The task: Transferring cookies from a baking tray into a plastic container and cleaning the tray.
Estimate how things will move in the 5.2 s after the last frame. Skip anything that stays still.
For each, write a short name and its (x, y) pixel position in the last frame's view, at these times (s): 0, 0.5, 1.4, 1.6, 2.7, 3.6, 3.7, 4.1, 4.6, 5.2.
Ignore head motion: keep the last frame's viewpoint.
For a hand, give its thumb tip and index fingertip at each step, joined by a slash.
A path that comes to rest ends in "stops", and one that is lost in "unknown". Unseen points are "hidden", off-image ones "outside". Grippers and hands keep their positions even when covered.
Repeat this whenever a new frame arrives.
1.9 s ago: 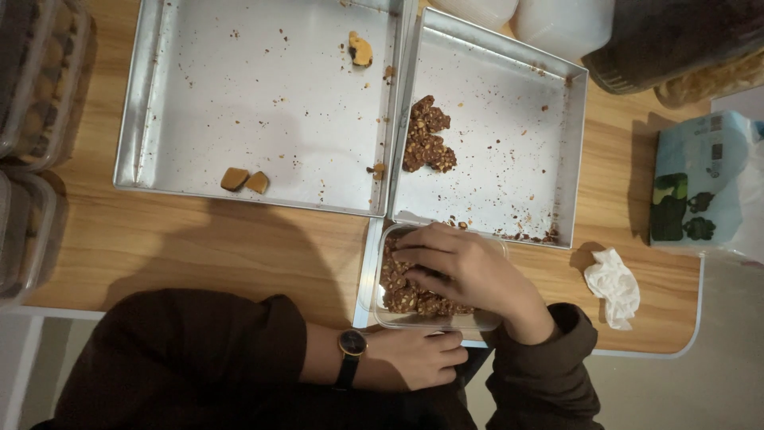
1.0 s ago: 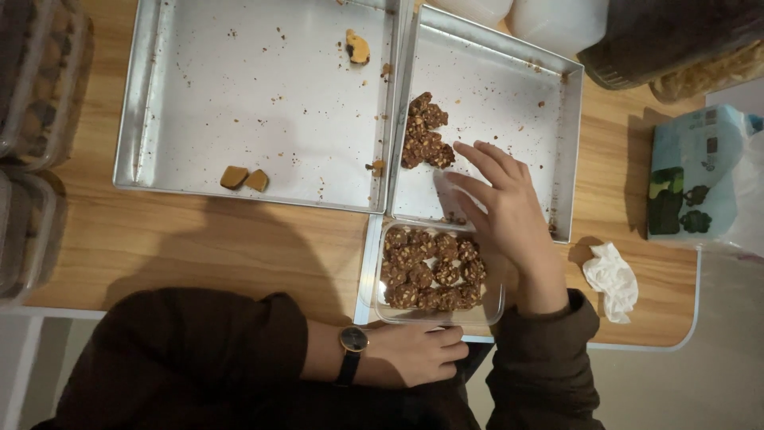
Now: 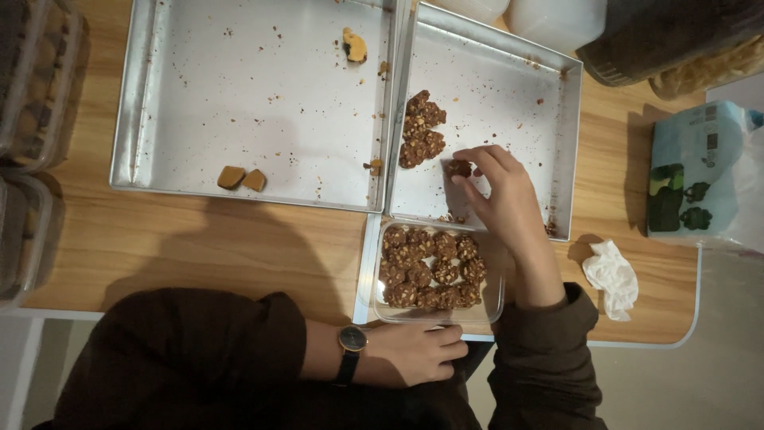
chocolate nut cookie: (460, 168) (456, 171) (436, 256) (435, 256) (430, 251) stops
chocolate nut cookie: (411, 155) (411, 155) (411, 155) (411, 155) (411, 155) (426, 184) (425, 198) (420, 204) (431, 191) (471, 259)
right hand: (458, 177)/(456, 157) (454, 185)/(455, 157) (441, 273)/(428, 257) (438, 272)/(426, 255) (431, 270)/(426, 263) (424, 197)/(419, 169) (427, 198)/(423, 172) (428, 209)/(418, 187) (434, 206)/(428, 178) (472, 273)/(463, 254)

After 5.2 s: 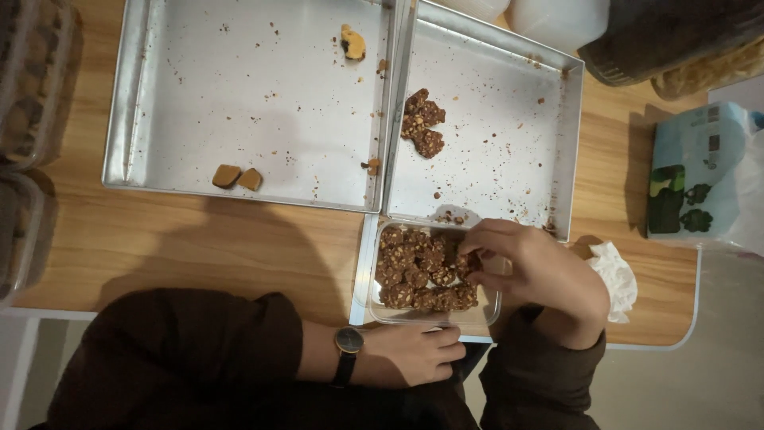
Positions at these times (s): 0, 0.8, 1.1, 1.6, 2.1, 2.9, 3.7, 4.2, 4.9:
chocolate nut cookie: (469, 262) (461, 260) (457, 260) (440, 258) stops
chocolate nut cookie: (429, 143) (429, 143) (429, 143) (429, 143) (429, 143) (437, 172) (472, 252) (466, 255) (464, 254)
right hand: (470, 276)/(461, 257) (459, 273)/(455, 259) (454, 274)/(451, 262) (446, 266)/(438, 240) (434, 198)/(435, 157) (441, 186)/(441, 163) (479, 263)/(469, 248) (468, 260)/(461, 255) (466, 260)/(462, 255)

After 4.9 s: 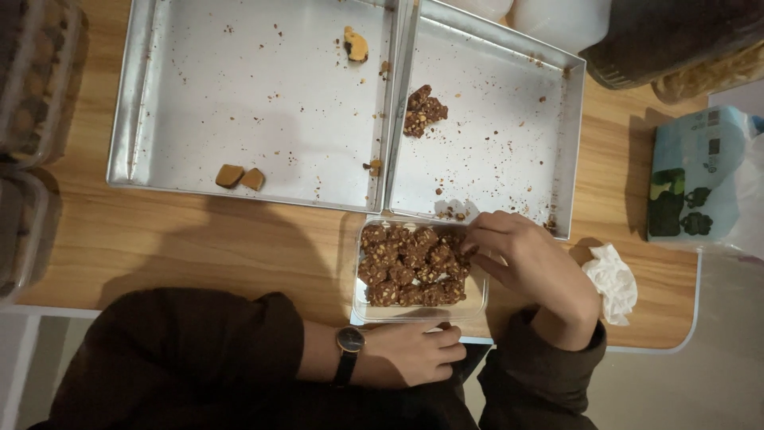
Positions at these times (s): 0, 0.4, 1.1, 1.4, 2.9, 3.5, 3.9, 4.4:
chocolate nut cookie: (437, 111) (437, 111) (437, 111) (437, 111) (468, 273) (466, 275) (460, 277) (460, 277)
chocolate nut cookie: (419, 97) (419, 97) (419, 97) (419, 97) (419, 97) (419, 97) (419, 97) (422, 113)
right hand: (468, 258)/(464, 253) (443, 276)/(436, 251) (452, 222)/(449, 208) (449, 120)/(443, 102) (471, 283)/(476, 272) (468, 286)/(475, 267) (462, 255)/(471, 229) (434, 126)/(424, 100)

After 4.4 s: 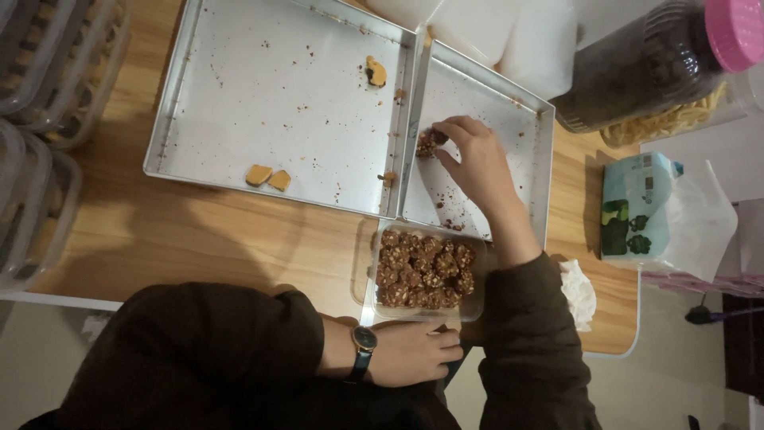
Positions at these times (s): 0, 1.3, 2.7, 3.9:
chocolate nut cookie: (438, 136) (455, 291) (445, 292) hidden
chocolate nut cookie: (425, 146) (425, 146) (458, 214) hidden
left hand: (437, 369)/(431, 368) (435, 371)/(429, 367) (433, 371)/(432, 370) (413, 269)/(430, 241)
right hand: (441, 149)/(435, 126) (451, 293)/(448, 280) (454, 220)/(455, 213) (498, 297)/(500, 290)

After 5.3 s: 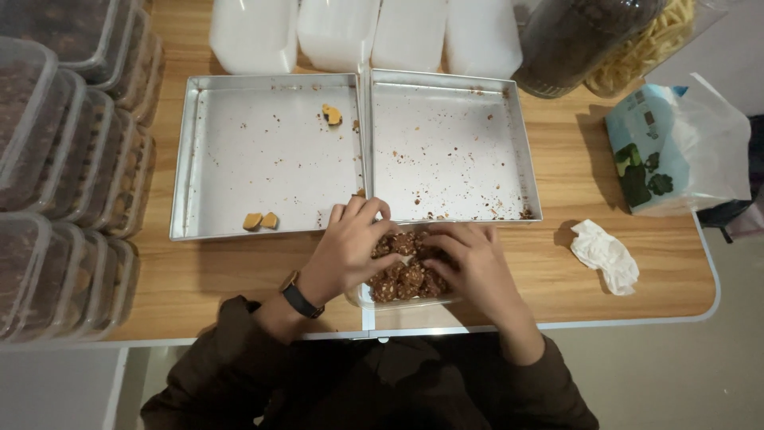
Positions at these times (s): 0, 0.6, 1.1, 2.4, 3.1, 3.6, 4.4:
crumpled white tissue: (605, 256) (605, 256) (605, 256) (495, 359) (506, 338) (525, 321) (552, 268)
left hand: (402, 257)/(393, 237) (413, 287)/(405, 273) (418, 285)/(414, 253) (473, 376)/(479, 366) (486, 369)/(492, 361) (486, 369)/(507, 351) (408, 59)/(411, 71)
right hand: (428, 261)/(427, 246) (437, 298)/(438, 275) (438, 280)/(440, 264) (507, 379)/(504, 351) (494, 361)/(510, 337) (525, 336)/(521, 323) (554, 279)/(560, 269)

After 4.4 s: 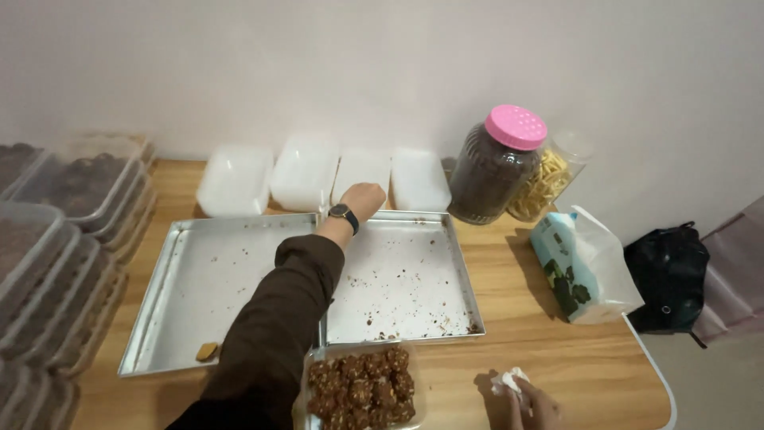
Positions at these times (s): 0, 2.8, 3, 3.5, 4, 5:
crumpled white tissue: (510, 381) (504, 399) (544, 361) (520, 357) stops
clear plastic lid: hidden (488, 381) (399, 376) (403, 404) (371, 390) (373, 403)
left hand: (365, 199)/(368, 207) outside/(434, 366) (339, 349)/(350, 363) outside outside/(330, 423) outside/(332, 425)
right hand: (511, 393)/(515, 382) (510, 401)/(511, 383) (545, 363)/(542, 356) (472, 421)/(459, 402) (432, 424)/(421, 398) outside/(423, 413)

